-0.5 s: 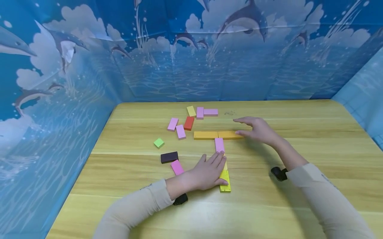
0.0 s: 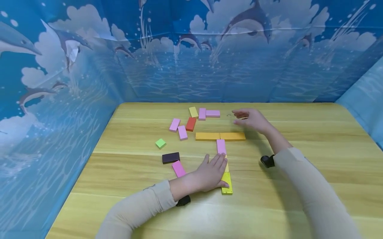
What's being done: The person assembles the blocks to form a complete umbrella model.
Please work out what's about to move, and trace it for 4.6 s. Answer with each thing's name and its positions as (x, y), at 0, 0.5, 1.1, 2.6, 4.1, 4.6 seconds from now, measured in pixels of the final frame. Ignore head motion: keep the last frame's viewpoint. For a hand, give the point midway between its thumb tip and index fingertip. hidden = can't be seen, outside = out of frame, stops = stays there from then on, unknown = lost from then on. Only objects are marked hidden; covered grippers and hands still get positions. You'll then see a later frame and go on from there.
light pink block: (213, 114) (213, 114) (212, 114) (232, 115) (245, 129) (246, 130)
right hand: (238, 117) (226, 111) (219, 111) (239, 116) (253, 132) (254, 133)

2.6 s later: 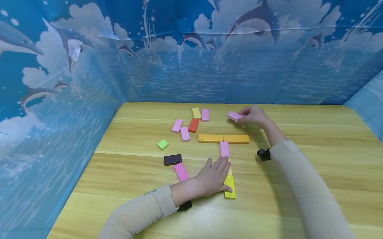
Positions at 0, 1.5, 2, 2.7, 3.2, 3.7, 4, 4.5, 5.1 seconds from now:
light pink block: (236, 117) (250, 132) stops
right hand: (243, 118) (257, 135) (258, 135) (259, 135) (259, 123) (242, 112) (231, 109) (218, 110) (213, 113)

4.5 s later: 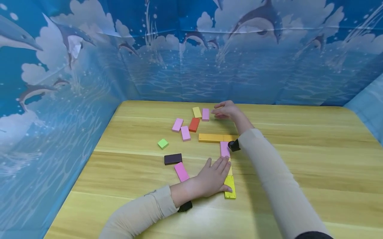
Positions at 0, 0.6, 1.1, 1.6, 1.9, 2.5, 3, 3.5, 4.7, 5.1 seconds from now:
light pink block: (206, 114) (205, 114) (206, 114) (206, 115) (207, 115) (215, 114) (231, 113) (245, 117) stops
right hand: (219, 110) (213, 113) (212, 114) (211, 115) (212, 115) (221, 111) (238, 110) (252, 113) (252, 117) (253, 117)

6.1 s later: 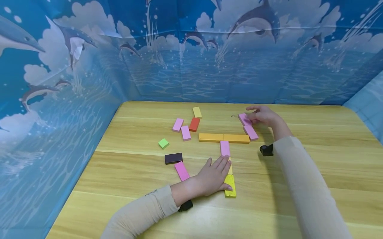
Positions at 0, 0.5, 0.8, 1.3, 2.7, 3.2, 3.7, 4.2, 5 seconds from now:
pale yellow block: (197, 112) (197, 112) (197, 112) (197, 112) (198, 112) (202, 115) (213, 114) (227, 109) (232, 109)
right hand: (251, 112) (241, 104) (230, 105) (211, 109) (204, 113) (209, 115) (220, 113) (235, 108) (241, 109)

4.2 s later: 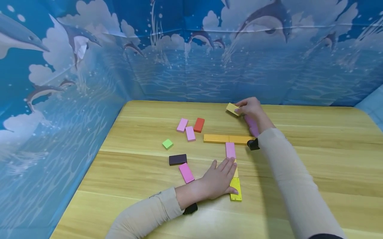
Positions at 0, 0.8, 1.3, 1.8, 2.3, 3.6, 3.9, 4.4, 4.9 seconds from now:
right hand: (241, 109) (247, 109) (248, 110) (248, 110) (252, 103) (235, 154) stops

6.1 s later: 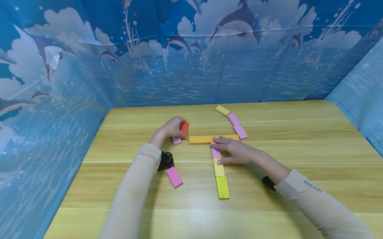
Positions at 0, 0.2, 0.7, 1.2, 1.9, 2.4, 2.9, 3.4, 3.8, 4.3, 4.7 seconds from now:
light pink block: (177, 139) (177, 139) (177, 139) (177, 139) (175, 139) (174, 136) (172, 129) (170, 122) (168, 116) (168, 114) (168, 109)
left hand: (193, 129) (194, 131) (195, 133) (192, 132) (183, 139) (182, 136) (180, 129) (177, 121) (174, 113) (172, 114) (172, 110)

